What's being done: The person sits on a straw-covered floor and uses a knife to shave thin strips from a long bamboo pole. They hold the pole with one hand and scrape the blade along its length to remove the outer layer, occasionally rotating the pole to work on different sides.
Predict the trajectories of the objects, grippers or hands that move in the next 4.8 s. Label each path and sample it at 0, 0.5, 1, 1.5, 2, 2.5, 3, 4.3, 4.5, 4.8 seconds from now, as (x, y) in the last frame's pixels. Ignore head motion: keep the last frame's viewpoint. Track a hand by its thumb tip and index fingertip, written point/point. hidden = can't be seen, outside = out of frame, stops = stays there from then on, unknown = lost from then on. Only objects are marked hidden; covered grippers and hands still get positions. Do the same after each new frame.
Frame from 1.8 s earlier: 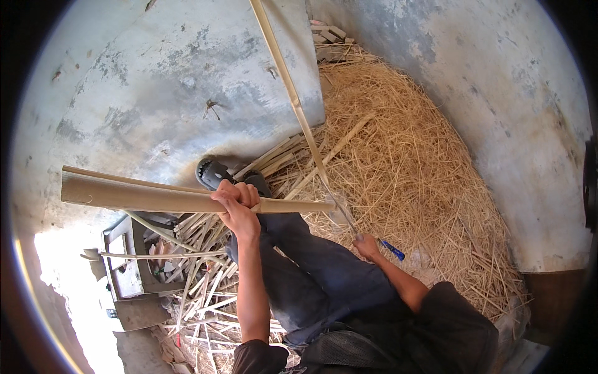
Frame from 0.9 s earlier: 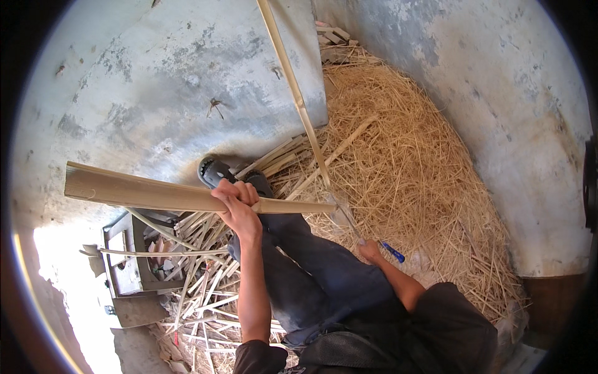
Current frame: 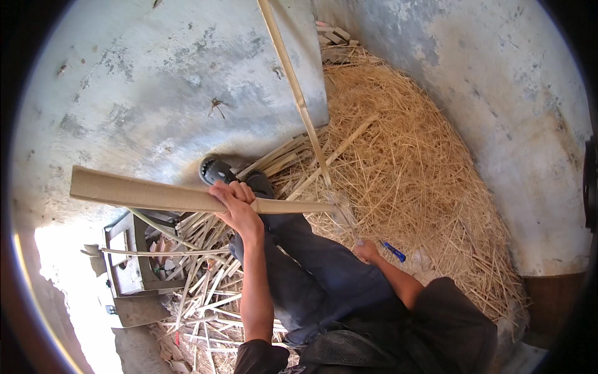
wide split bamboo slat: (235, 204) (235, 206) (220, 236) (233, 236) (223, 252) (209, 223) (230, 184) (231, 190) (231, 196) (230, 196)
long metal machete: (349, 224) (352, 224) (363, 201) (341, 186) (402, 184) (390, 187) (357, 207) (353, 216) (357, 201) (349, 217)
left hand: (207, 185)/(229, 198) (207, 193)/(228, 203) (148, 242)/(171, 245) (129, 262)/(150, 265) (108, 285)/(127, 287) (137, 234)/(163, 224) (224, 191)/(243, 183) (253, 175)/(250, 193) (238, 179)/(233, 198) (238, 177)/(233, 196)
right hand: (356, 246)/(361, 248) (360, 246)/(362, 249) (368, 238)/(370, 241) (368, 224)/(374, 225) (403, 214)/(405, 217) (393, 214)/(388, 228) (366, 228)/(365, 243) (357, 230)/(360, 244) (358, 231)/(361, 240) (356, 245)/(359, 249)

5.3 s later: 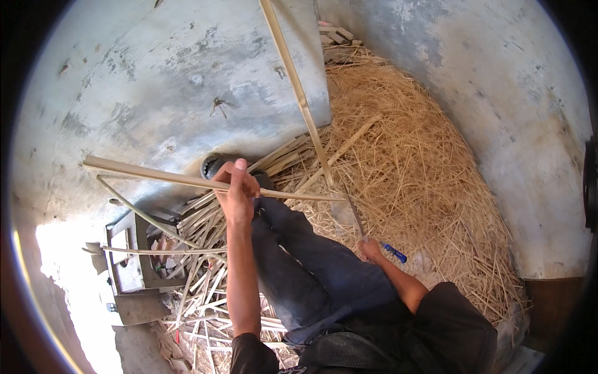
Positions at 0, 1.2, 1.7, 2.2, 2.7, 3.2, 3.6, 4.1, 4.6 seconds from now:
wide split bamboo slat: (234, 188) (233, 177) (229, 193) (228, 200) (227, 202) (226, 208) (213, 220) (262, 216) (287, 225)
long metal machete: (356, 218) (343, 205) (344, 208) (346, 216) (345, 191) (352, 222) (364, 221) (351, 221) (351, 221)
left hand: (236, 160)/(238, 183) (208, 156)/(228, 177) (195, 176)/(217, 195) (188, 185)/(211, 203) (186, 186)/(208, 204) (178, 194)/(199, 211) (132, 228)/(154, 242) (154, 289)/(173, 295) (182, 296)/(196, 298)
right hand: (357, 243)/(359, 246) (352, 236)/(356, 237) (352, 236)/(354, 239) (359, 242)/(361, 246) (353, 231)/(357, 236) (360, 248)/(361, 253) (370, 243)/(372, 245) (392, 257)/(398, 251) (391, 258)/(399, 245)

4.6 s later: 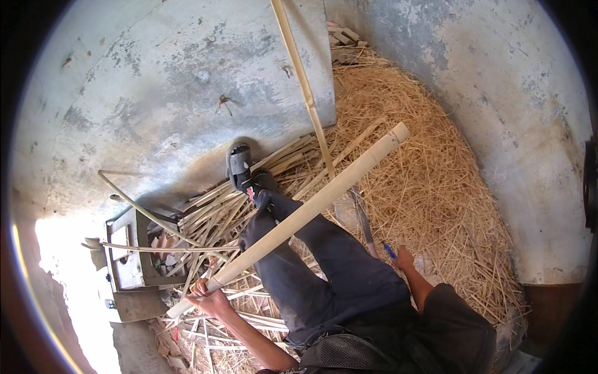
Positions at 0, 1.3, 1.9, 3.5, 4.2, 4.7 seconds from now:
wide split bamboo slat: (292, 224) (316, 211) (312, 209) (335, 200) stops
blue utility knife: (392, 253) (403, 143) (388, 139) (333, 252) (308, 259) (326, 224)
left hand: (184, 294)/(198, 296) (221, 278)/(234, 277) (248, 284)/(234, 273) (332, 256)/(326, 250) (332, 252)/(325, 242) (328, 252)/(320, 258)
right hand: (394, 260)/(402, 248) (405, 144)/(378, 132) (393, 137)/(375, 132) (359, 244)/(358, 223) (342, 247)/(345, 223) (349, 219)/(359, 198)

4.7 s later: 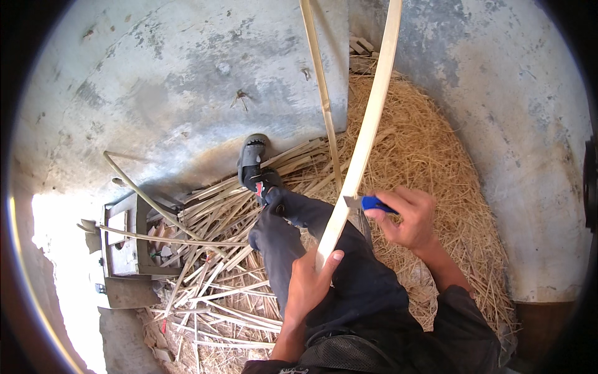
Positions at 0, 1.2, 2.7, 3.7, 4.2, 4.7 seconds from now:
wide split bamboo slat: (346, 200) (342, 246) (358, 191) (356, 215) (356, 214) (348, 236)
blue utility knife: (374, 204) (448, 108) (367, 237) (404, 177) (401, 177) (458, 102)
left hand: (337, 251)/(327, 257) (317, 305)/(311, 311) (343, 244)/(337, 247) (336, 264)/(326, 270) (331, 267)/(321, 273) (315, 290)/(303, 295)
right hand: (362, 218)/(373, 199) (440, 95)/(437, 100) (357, 248)/(365, 230) (395, 177)/(401, 170) (391, 181)/(399, 170) (449, 90)/(448, 92)

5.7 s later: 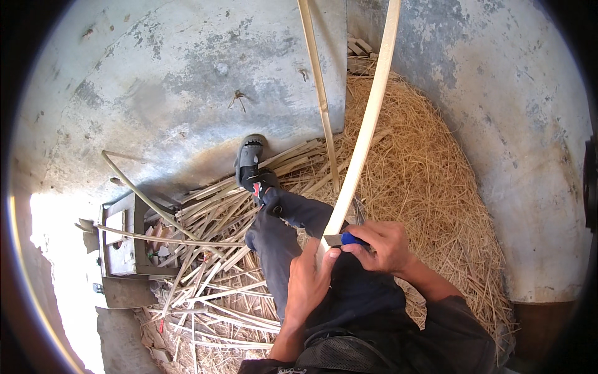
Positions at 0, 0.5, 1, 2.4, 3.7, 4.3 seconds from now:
wide split bamboo slat: (349, 185) (345, 209) (340, 248) (346, 193) (312, 236) (352, 188)
blue utility knife: (350, 240) (381, 178) (437, 107) (350, 237) (430, 131) (384, 195)
left hand: (333, 246)/(325, 252) (329, 266)/(320, 272) (309, 305)/(297, 311) (336, 248)/(316, 248) (305, 291)/(292, 295) (337, 254)/(321, 254)
right hand: (343, 250)/(350, 233) (372, 185)/(376, 175) (429, 100)/(431, 104) (344, 244)/(350, 231) (420, 124)/(420, 128) (353, 204)/(352, 196)

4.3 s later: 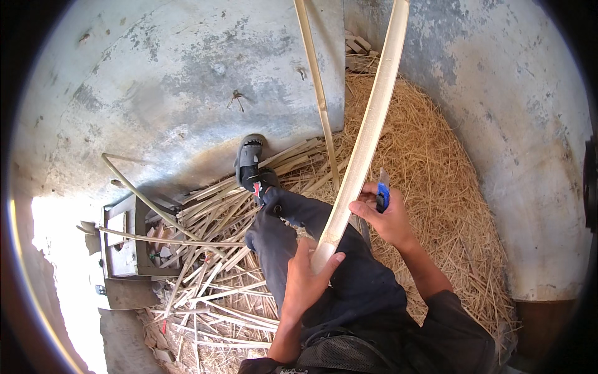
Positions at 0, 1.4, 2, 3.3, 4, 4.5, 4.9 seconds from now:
wide split bamboo slat: (350, 187) (341, 191) (336, 210) (341, 185) (340, 180) (356, 210) (344, 190)
blue utility knife: (383, 194) (362, 208) (376, 170) (360, 234) (346, 242) (405, 163) (359, 231)
left hand: (336, 253)/(320, 254) (330, 256)/(324, 258) (320, 279)/(313, 282) (333, 254)/(321, 252) (329, 250)/(317, 250) (334, 277)/(324, 280) (331, 263)/(325, 259)
right hand: (352, 204)/(350, 195) (357, 213)/(364, 199) (368, 173)/(371, 165) (352, 243)/(356, 228) (340, 246)/(344, 230) (397, 165)/(399, 161) (350, 238)/(355, 223)

